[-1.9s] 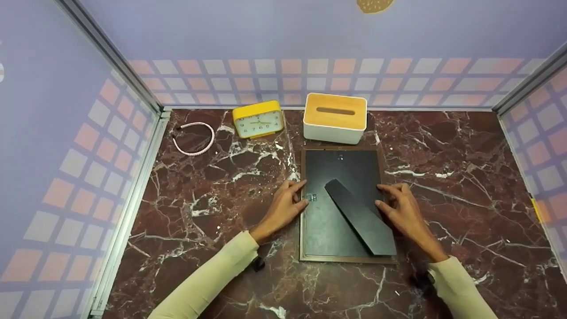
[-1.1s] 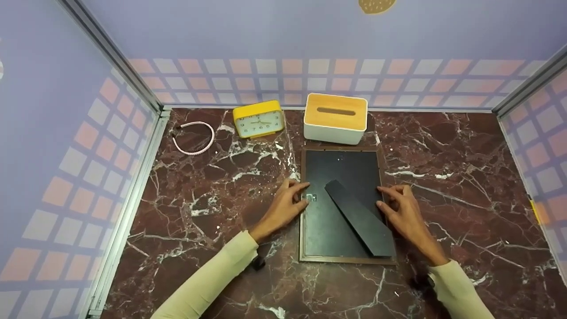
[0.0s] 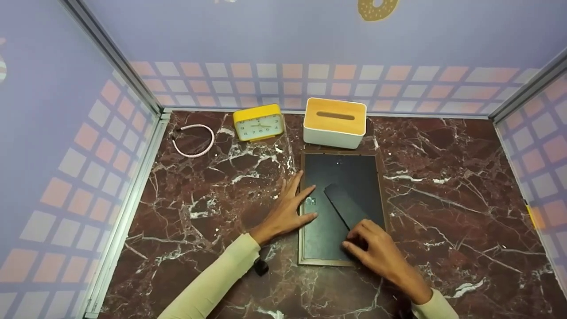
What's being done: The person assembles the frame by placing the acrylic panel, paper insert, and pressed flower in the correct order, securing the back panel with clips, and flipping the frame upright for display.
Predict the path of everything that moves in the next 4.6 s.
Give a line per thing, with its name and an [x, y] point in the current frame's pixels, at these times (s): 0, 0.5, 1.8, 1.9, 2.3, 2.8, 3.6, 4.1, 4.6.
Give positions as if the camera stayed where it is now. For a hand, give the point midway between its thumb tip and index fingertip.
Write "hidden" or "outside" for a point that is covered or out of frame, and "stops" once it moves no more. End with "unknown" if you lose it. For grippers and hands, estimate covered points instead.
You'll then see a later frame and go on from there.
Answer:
right hand: [343, 237] [335, 248] [330, 249] [330, 249] [345, 229] [386, 222] [382, 233] [382, 234] [385, 197]

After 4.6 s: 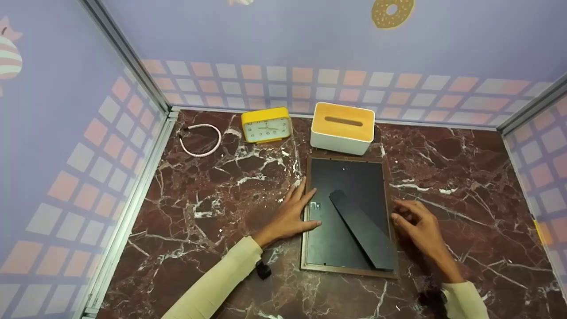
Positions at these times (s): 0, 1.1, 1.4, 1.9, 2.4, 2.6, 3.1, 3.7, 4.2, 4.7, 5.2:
right hand: [390, 205] [378, 182] [379, 182] [379, 182] [378, 182] [378, 182] [379, 180] [370, 167] [365, 164] stops

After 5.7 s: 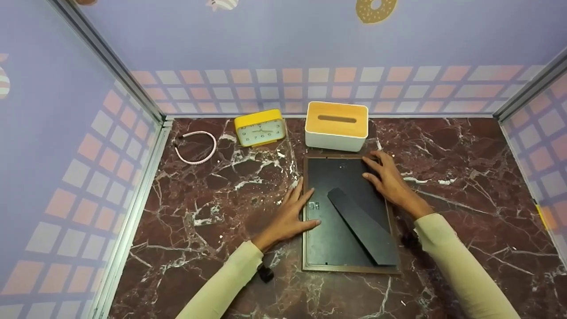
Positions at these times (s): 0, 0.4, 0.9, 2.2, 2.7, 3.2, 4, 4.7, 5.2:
left hand: [314, 201] [306, 195] [305, 195] [306, 189] [309, 174] stops

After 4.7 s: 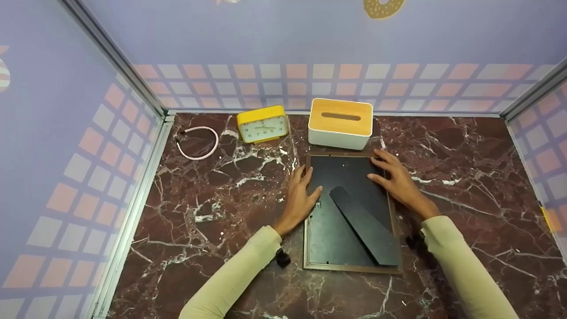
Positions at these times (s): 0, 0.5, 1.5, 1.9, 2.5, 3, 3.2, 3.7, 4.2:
left hand: [313, 173] [313, 173] [313, 173] [313, 174] [313, 173] [311, 173] [301, 169] [272, 166] [258, 172]
right hand: [367, 164] [365, 162] [331, 160] [327, 159] [327, 160] [338, 159] [357, 162] [394, 172] [417, 178]

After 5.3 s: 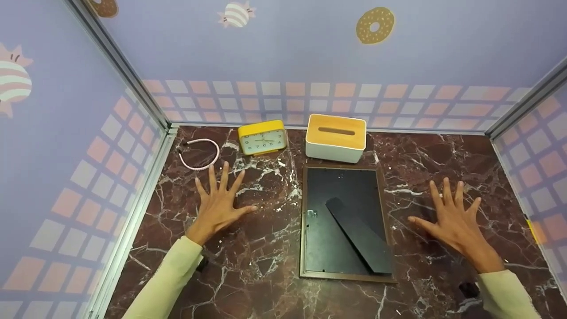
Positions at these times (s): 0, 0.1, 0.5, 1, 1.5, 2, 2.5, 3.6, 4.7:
wooden picture frame with black back and stand: [345, 221] [345, 221] [345, 221] [345, 221] [345, 221] [345, 221] [345, 221] [346, 206] [336, 176]
left hand: [246, 186] [245, 184] [243, 183] [243, 182] [244, 183] [246, 183] [288, 190] [302, 175] [289, 156]

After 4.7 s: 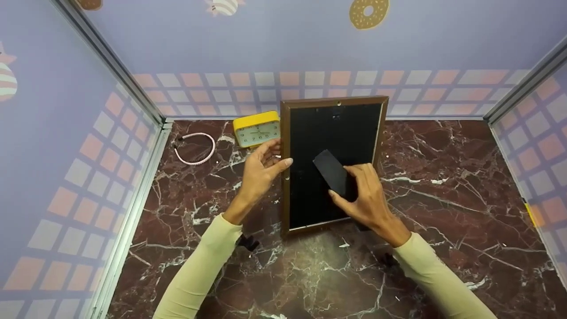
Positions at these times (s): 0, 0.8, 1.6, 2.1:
wooden picture frame with black back and stand: [332, 167] [326, 150] [340, 170] [341, 175]
left hand: [284, 147] [289, 171] [316, 208] [326, 212]
right hand: [335, 176] [328, 175] [347, 193] [354, 195]

